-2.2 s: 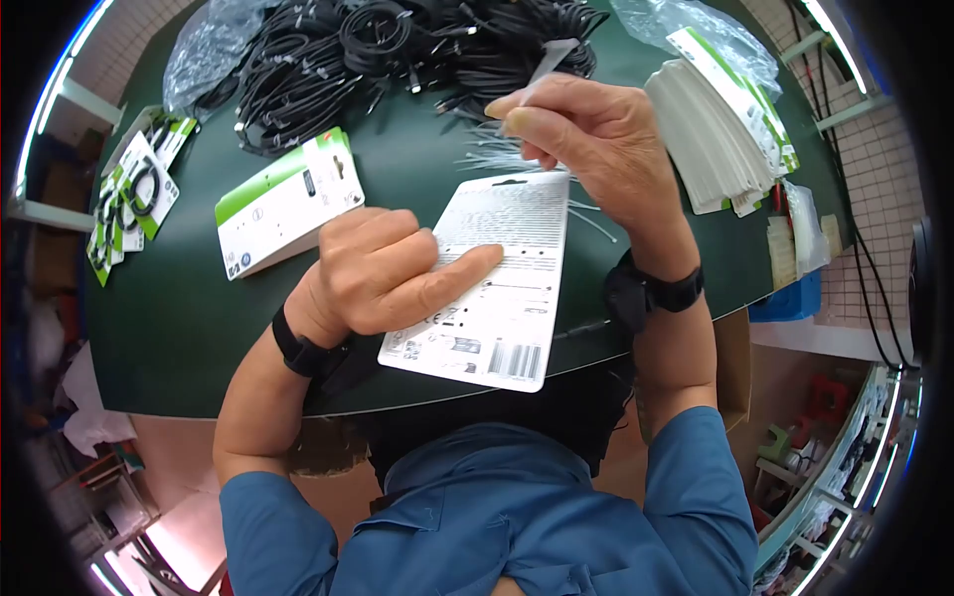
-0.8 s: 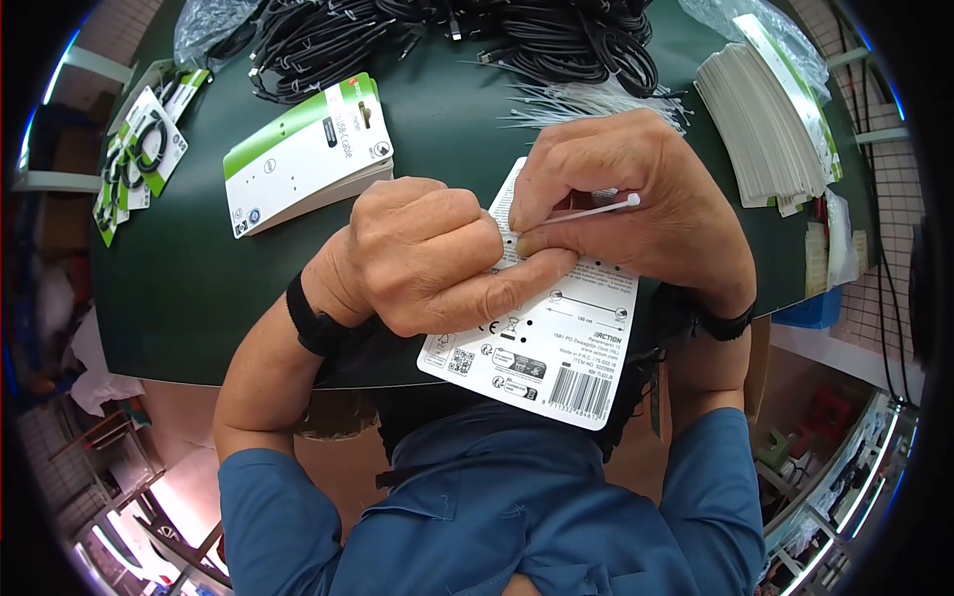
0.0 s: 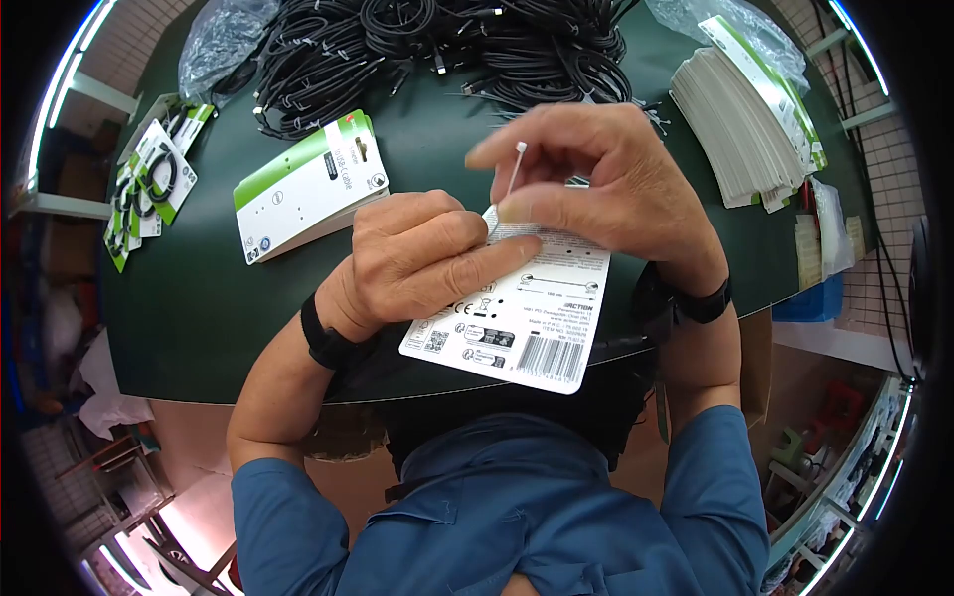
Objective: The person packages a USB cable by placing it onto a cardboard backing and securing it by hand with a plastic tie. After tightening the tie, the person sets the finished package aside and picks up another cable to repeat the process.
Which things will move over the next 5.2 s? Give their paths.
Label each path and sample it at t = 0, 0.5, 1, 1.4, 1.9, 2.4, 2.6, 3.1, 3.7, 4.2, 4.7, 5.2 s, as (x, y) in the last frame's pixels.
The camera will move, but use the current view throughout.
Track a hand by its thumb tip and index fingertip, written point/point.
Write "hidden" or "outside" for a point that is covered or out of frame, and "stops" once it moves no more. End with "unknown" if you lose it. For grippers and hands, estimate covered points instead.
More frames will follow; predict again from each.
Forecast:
green and white backing card: (514, 283) (418, 110) (425, 116) (431, 119) (431, 116) (441, 111) (439, 111) (444, 106) (453, 112) (438, 96) (429, 92) (429, 91)
coiled black USB cable: hidden (403, 106) (414, 114) (417, 116) (417, 117) (422, 113) (420, 111) (427, 109) (452, 108) (437, 97) (426, 92) (426, 93)
white plastic zip tie: (513, 176) (460, 192) (418, 207) (424, 210) (431, 206) (437, 201) (440, 196) (443, 197) (446, 198) (430, 190) (426, 193) (426, 219)
left hand: (502, 273)/(532, 243) (401, 122)/(380, 103) (414, 129)/(400, 118) (419, 132)/(400, 114) (424, 134)/(396, 106) (433, 134)/(406, 103) (429, 131)/(401, 100) (424, 135)/(410, 103) (432, 137)/(418, 113) (421, 125)/(397, 91) (415, 125)/(398, 92) (413, 124)/(386, 87)
right hand: (512, 204)/(488, 167) (501, 142)/(508, 122) (469, 193)/(442, 187) (455, 206)/(438, 191) (448, 199)/(452, 189) (460, 188)/(444, 177) (456, 184)/(446, 173) (453, 188)/(453, 170) (469, 193)/(455, 174) (459, 208)/(446, 192) (443, 244)/(436, 230) (440, 236)/(436, 224)

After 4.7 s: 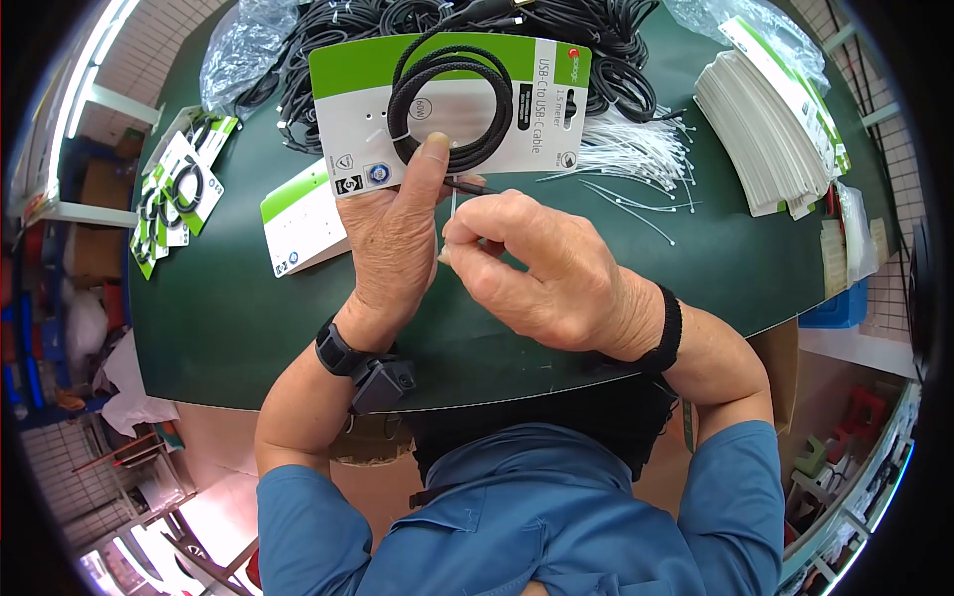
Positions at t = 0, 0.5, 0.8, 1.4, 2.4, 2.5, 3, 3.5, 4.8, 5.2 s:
green and white backing card: (453, 109) (453, 108) (463, 113) (482, 126) (476, 122) (471, 119) (466, 115) (466, 116) (479, 118) (488, 123)
coiled black USB cable: (450, 109) (450, 110) (463, 118) (479, 127) stops
white plastic zip tie: (453, 213) (454, 240) (458, 210) (496, 143) (483, 209) (484, 215) (483, 217) (483, 218) (482, 183) (486, 187)
left hand: (440, 143)/(422, 109) (438, 143)/(409, 104) (445, 146)/(416, 107) (465, 155)/(461, 127) (466, 162)/(453, 128) (463, 159)/(449, 125) (461, 158)/(448, 128) (463, 158)/(449, 126) (468, 164)/(460, 137) (470, 160)/(460, 126)
right hand: (471, 264)/(464, 251) (468, 255)/(463, 246) (478, 208)/(486, 196) (507, 154)/(490, 130) (509, 197)/(469, 192) (508, 198)/(471, 197) (505, 191)/(474, 186) (502, 191)/(475, 187) (506, 184)/(492, 179) (528, 159)/(529, 145)

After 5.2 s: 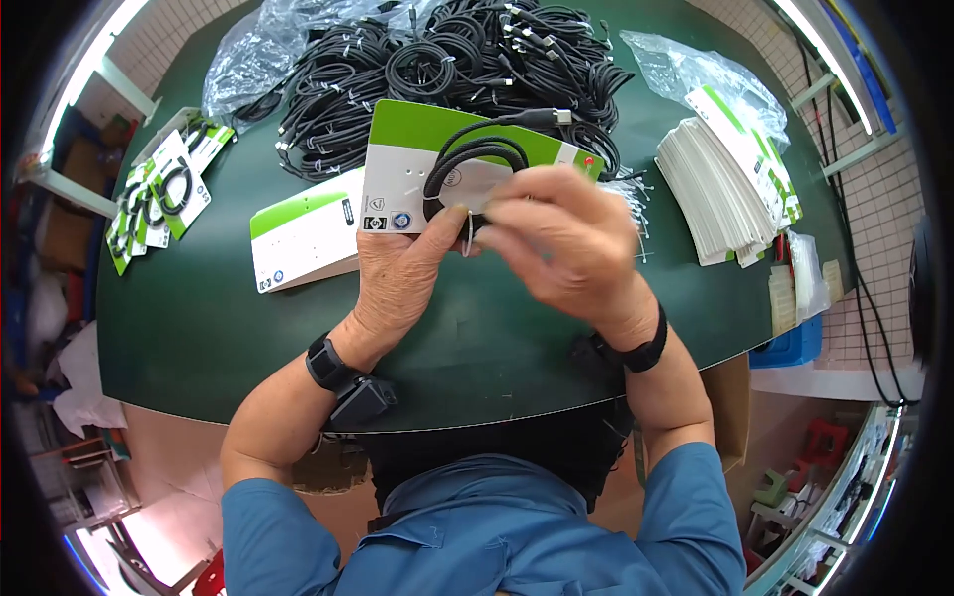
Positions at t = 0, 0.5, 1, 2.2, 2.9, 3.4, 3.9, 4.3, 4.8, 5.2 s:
green and white backing card: (477, 176) (509, 212) (512, 224) (482, 195) (496, 197) (489, 236) (486, 238) (487, 236) (489, 239) (481, 240)
coiled black USB cable: (475, 177) (501, 225) (502, 239) (474, 207) (498, 205) (479, 239) stops
white plastic zip tie: (470, 231) (487, 268) (490, 274) hidden hidden (477, 266) (482, 271) (483, 268) (484, 262) (481, 261)
left hand: (459, 206)/(453, 175) (480, 242)/(478, 194) (480, 251)/(476, 192) (465, 223)/(467, 201) (458, 207)/(379, 111) (466, 233)/(473, 191) (461, 234)/(480, 191) (461, 234)/(481, 197) (463, 232)/(470, 218) (456, 237)/(466, 222)
right hand: (510, 210)/(514, 199) (563, 210)/(535, 190) (550, 217)/(519, 200) (550, 161)/(542, 168) (543, 185)/(531, 157) (524, 219)/(518, 192) (505, 220)/(505, 199) (505, 211)/(505, 196) (502, 219)/(504, 206) (499, 224)/(504, 209)

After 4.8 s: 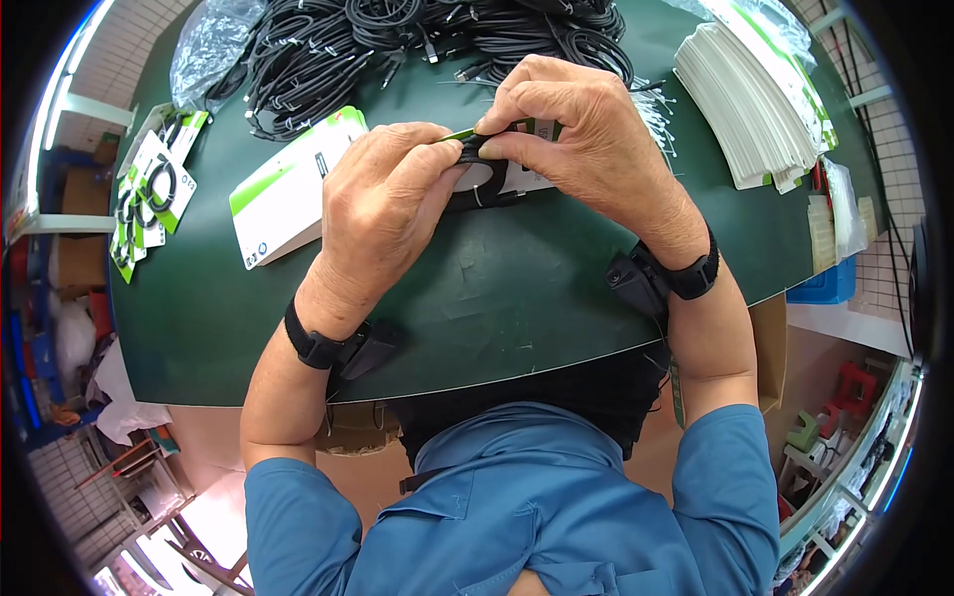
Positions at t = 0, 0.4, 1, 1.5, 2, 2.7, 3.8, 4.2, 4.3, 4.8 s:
green and white backing card: (480, 168) (470, 171) (485, 165) (490, 162) (487, 162) (507, 171) (524, 196) (529, 197) (530, 198) (533, 205)
coiled black USB cable: (471, 173) (466, 176) (472, 174) (472, 174) (469, 174) (482, 182) (504, 204) (508, 206) (509, 206) (513, 212)
white plastic zip tie: (477, 197) (474, 196) (474, 195) (474, 196) (472, 197) hidden (510, 156) (510, 157) (511, 157) (517, 162)
white plastic zip tie: hidden hidden hidden hidden hidden hidden hidden hidden (556, 134) (551, 42)
left hand: (449, 165)/(451, 147) (442, 172)/(447, 152) (440, 175)/(443, 158) (440, 168)/(442, 154) (442, 165)/(441, 153) (445, 182)/(449, 166) (468, 205)/(477, 187) (466, 202)/(475, 189) (467, 203)/(476, 191) (479, 212)/(482, 197)
right hand: (493, 143)/(492, 127) (491, 150)/(493, 131) (540, 104)/(535, 80) (582, 115)/(573, 111) (582, 113)/(575, 110) (571, 105)/(575, 102) (569, 102)/(574, 96) (578, 131)/(582, 124) (579, 128)/(583, 121) (556, 76)/(562, 75)

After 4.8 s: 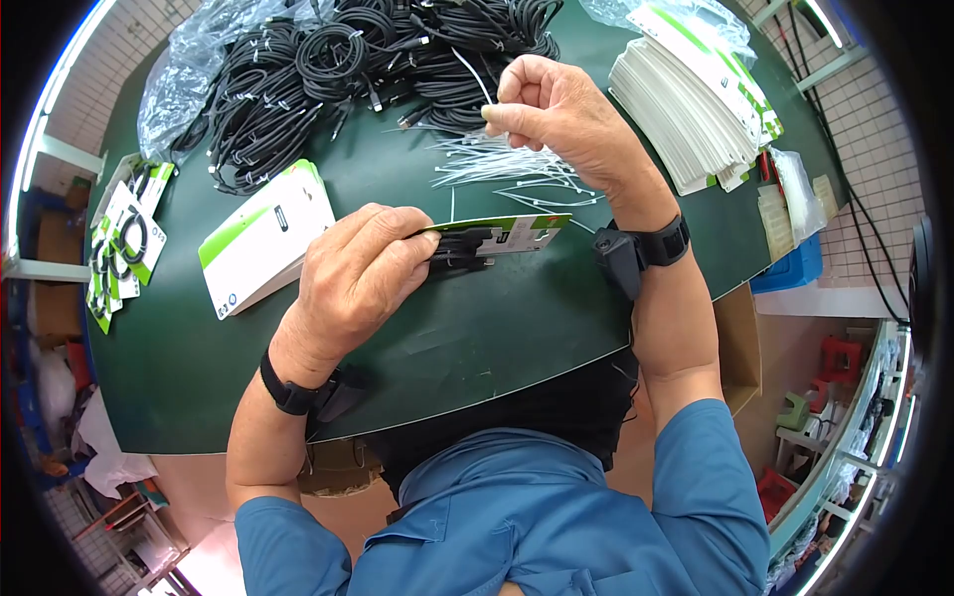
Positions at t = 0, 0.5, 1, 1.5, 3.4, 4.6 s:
white plastic zip tie: (480, 85) (471, 129) (457, 147) (454, 155) (449, 187) (451, 245)
right hand: (486, 117)/(492, 115) (468, 131)/(451, 120) (456, 125)/(450, 123) (450, 124)/(452, 131) (439, 161)/(441, 162) (439, 220)/(432, 222)

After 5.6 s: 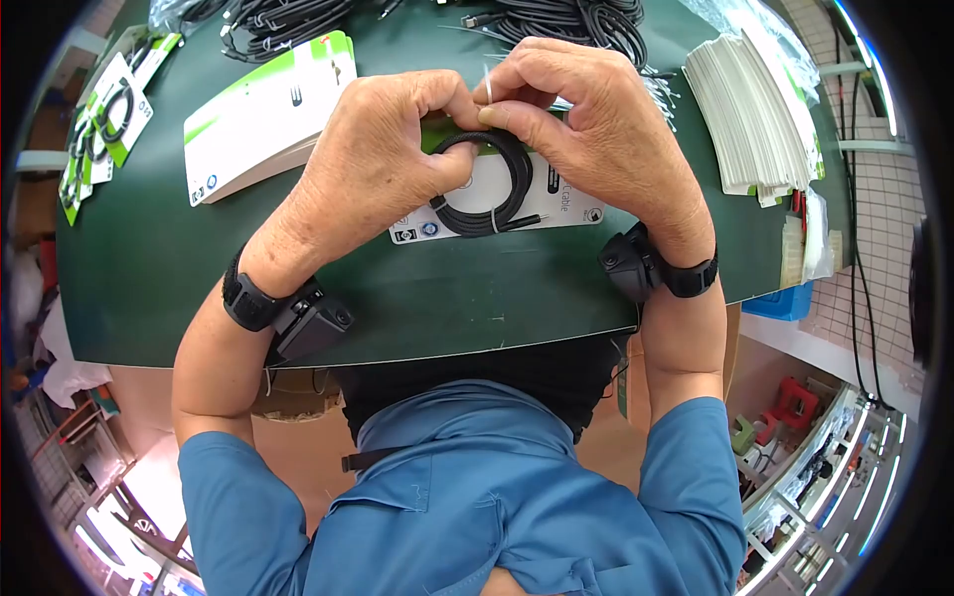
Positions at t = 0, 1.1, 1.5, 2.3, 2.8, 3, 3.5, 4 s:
green and white backing card: (499, 176) (498, 177) (496, 178) (498, 182) (486, 172) (482, 169) (476, 160) (460, 140)
coiled black USB cable: (481, 182) (487, 182) (486, 183) (487, 187) (476, 177) (473, 174) (467, 165) (450, 144)
white plastic zip tie: (493, 221) (503, 222) (500, 223) (501, 227) (494, 220) (493, 217) (489, 207) (478, 187)
white plastic zip tie: (487, 86) (491, 73) (494, 68) (501, 57) (519, 79) (504, 146) (474, 106) (466, 92)
left hand: (452, 150)/(461, 129) (454, 154)/(456, 130) (456, 147)/(463, 124) (456, 155)/(462, 132) (453, 140)/(459, 122) (454, 136)/(467, 111) (443, 130)/(463, 110) (421, 104)/(446, 82)
right hand: (495, 111)/(491, 88) (497, 76)/(520, 70) unknown

